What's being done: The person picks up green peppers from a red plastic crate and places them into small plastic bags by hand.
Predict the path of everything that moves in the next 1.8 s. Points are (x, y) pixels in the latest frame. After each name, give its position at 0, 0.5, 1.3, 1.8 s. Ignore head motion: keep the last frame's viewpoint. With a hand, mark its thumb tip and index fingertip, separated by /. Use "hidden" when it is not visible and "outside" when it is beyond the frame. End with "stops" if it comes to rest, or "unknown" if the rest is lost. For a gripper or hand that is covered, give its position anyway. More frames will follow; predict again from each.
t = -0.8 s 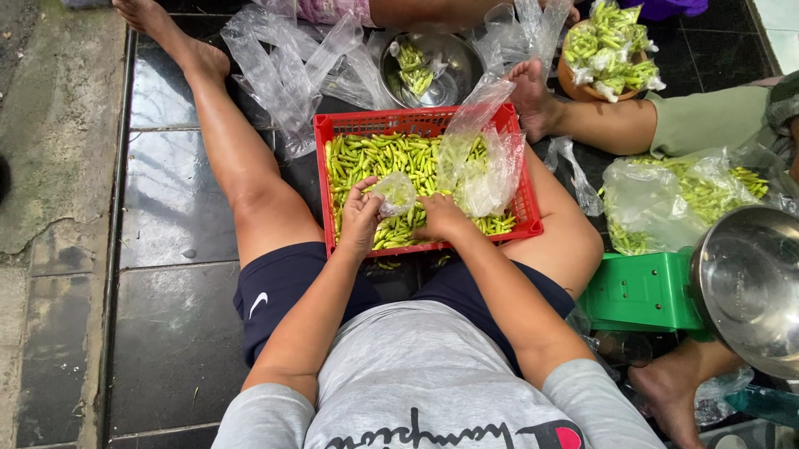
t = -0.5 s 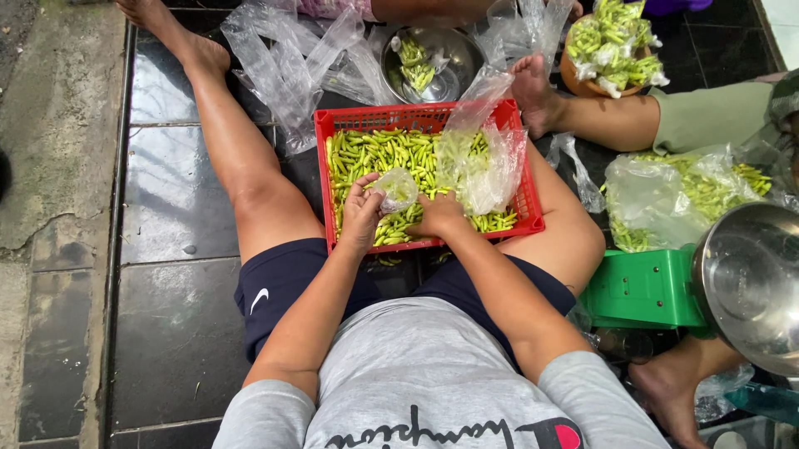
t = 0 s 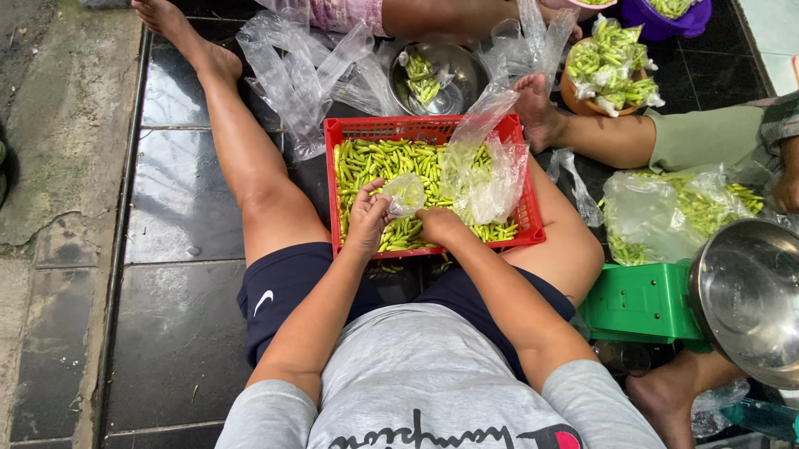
right hand: (418, 231)/(415, 218) (440, 223)/(430, 212) (417, 184)/(412, 172) (432, 191)/(431, 194)

